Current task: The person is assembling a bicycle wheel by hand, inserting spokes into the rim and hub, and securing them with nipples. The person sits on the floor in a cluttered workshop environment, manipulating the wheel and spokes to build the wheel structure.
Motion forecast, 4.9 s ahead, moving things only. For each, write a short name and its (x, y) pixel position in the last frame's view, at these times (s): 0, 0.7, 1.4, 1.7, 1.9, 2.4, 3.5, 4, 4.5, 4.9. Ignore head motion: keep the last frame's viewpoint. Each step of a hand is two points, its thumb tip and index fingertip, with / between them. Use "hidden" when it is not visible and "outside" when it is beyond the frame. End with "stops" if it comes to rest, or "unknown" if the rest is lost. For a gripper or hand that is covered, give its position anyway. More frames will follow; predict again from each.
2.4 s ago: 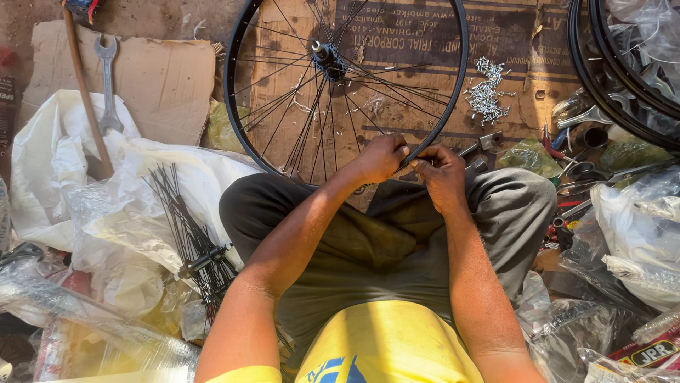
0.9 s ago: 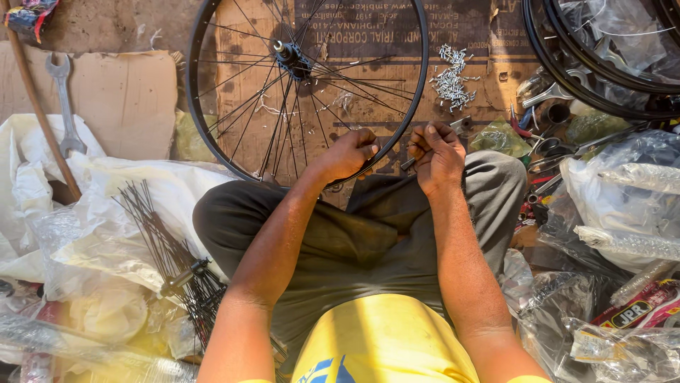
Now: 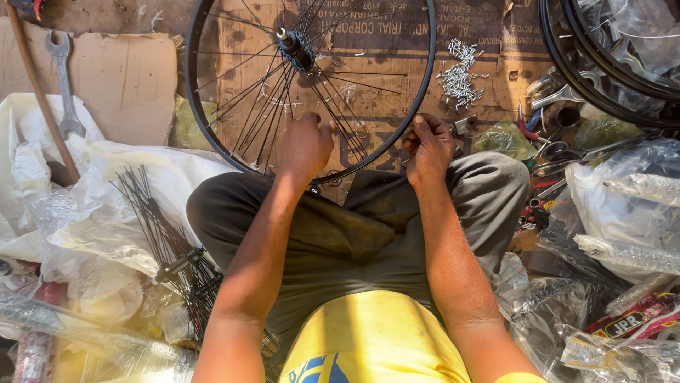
left hand: (328, 121)/(317, 118) (342, 95)/(338, 89) (330, 94)/(328, 88) (307, 103)/(320, 110) (340, 124)/(344, 128) (367, 138)/(363, 136) (376, 147)/(373, 145) (379, 143)/(365, 154) (377, 147)/(374, 147) (374, 148)/(368, 148)
right hand: (419, 117)/(420, 118) (411, 120)/(412, 122) (404, 130)/(406, 131) (399, 132)/(404, 133) (411, 124)/(413, 124) (384, 158)/(387, 155) (374, 161)/(383, 154) (382, 158)/(384, 150) (434, 135)/(436, 129) (438, 129)/(436, 130)

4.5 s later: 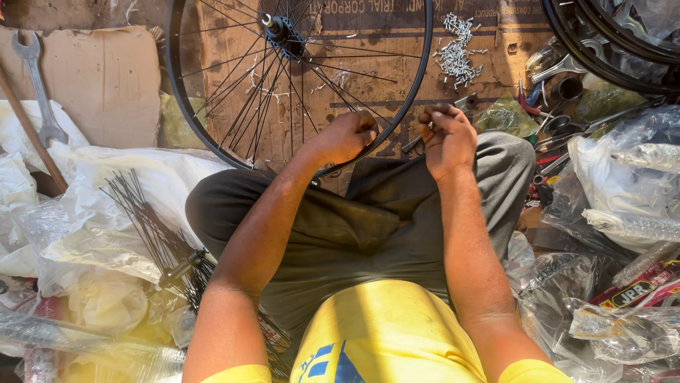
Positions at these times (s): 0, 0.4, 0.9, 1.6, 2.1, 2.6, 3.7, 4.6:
left hand: (378, 131)/(375, 131) (375, 132)/(368, 132) (377, 133)/(366, 144) (360, 142)/(349, 137) (376, 117)/(368, 118) stops
right hand: (438, 114)/(439, 108) (441, 108)/(439, 109) (437, 109)/(435, 103) (411, 120)/(412, 114) (399, 133)/(398, 127) (382, 143)/(384, 140) stops

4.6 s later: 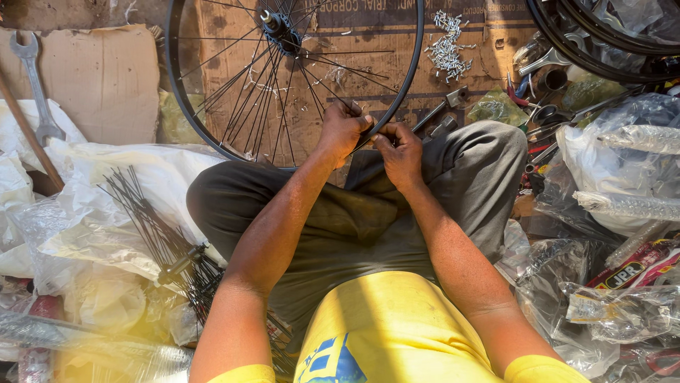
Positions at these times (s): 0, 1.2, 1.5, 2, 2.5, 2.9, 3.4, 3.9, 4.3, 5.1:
black spoked bicycle wheel: (293, 40) (292, 40) (293, 41) (291, 41) (296, 41) (296, 40) (304, 50) (313, 37) (317, 37) (300, 23)
left hand: (370, 115)/(361, 114) (370, 113)/(361, 114) (373, 118)/(370, 122) (376, 114)/(369, 119) (378, 116)/(365, 128) (382, 116)/(366, 131) (385, 138)/(378, 140) (376, 140)/(362, 145) (359, 152)/(355, 150) (349, 28)/(335, 12)
right hand: (375, 136)/(377, 132) (375, 131)/(380, 128) (376, 131)/(380, 127) (376, 134)/(379, 128) (378, 134)/(381, 129) (422, 121)/(417, 113) (467, 71)/(457, 69) (450, 77)/(447, 79) (440, 81)/(443, 85) (417, 91)/(420, 95)

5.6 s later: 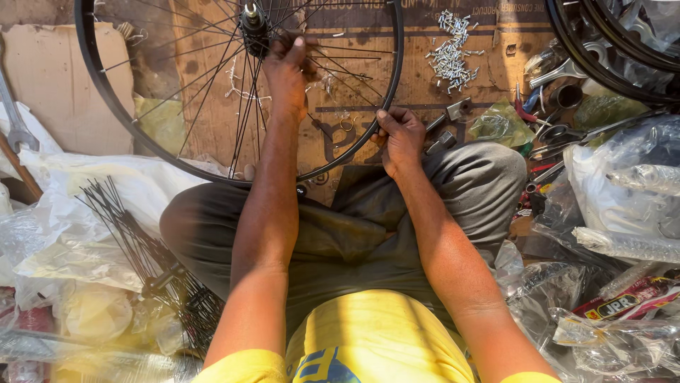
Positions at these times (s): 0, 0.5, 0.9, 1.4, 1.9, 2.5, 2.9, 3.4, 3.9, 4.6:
black spoked bicycle wheel: (244, 32) (249, 44) (260, 49) (252, 55) (247, 62) (252, 58) stops
left hand: (304, 44)/(304, 34) (310, 78)/(318, 91) (346, 145)/(342, 146) (344, 138)/(340, 135) (343, 127)/(335, 126) (348, 126)/(341, 125) stops
right hand: (380, 112)/(384, 114) (387, 109)/(389, 113) (395, 120)/(399, 124) (353, 158)/(360, 154) (345, 157)/(351, 158) (349, 158)/(355, 158) (350, 158)/(357, 157) (356, 154)/(362, 154) stops

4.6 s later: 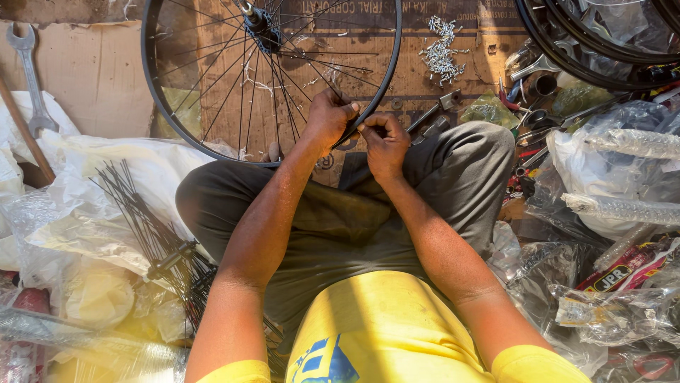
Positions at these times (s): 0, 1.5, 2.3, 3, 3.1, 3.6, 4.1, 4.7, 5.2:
black spoked bicycle wheel: (271, 40) (278, 38) (277, 33) (288, 40) (292, 37) (288, 43) (274, 37) stops
left hand: (357, 102)/(349, 104) (365, 104)/(354, 115) (365, 107)/(360, 111) (355, 114)/(350, 118) (358, 117)/(350, 122) (336, 134)/(324, 140) (347, 105)/(339, 104) stops
right hand: (360, 124)/(367, 123) (363, 126)/(365, 122) (363, 127)/(366, 122) (405, 91)/(403, 88) (399, 93)/(398, 88) (381, 102)/(382, 103) (370, 110)/(371, 110) (362, 118)/(365, 116) (355, 118)/(363, 115)

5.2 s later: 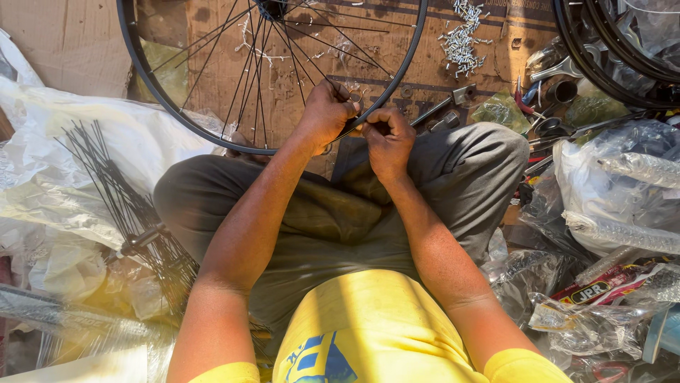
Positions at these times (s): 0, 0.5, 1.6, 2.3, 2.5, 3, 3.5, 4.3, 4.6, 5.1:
left hand: (357, 102)/(347, 95) (358, 103)/(347, 96) (359, 104)/(348, 98) (359, 104)/(347, 100) (360, 104)/(347, 101) (369, 107)/(367, 113) (366, 108)/(361, 113) (370, 106)/(363, 112) (371, 101)/(360, 107) (368, 107)/(363, 113)

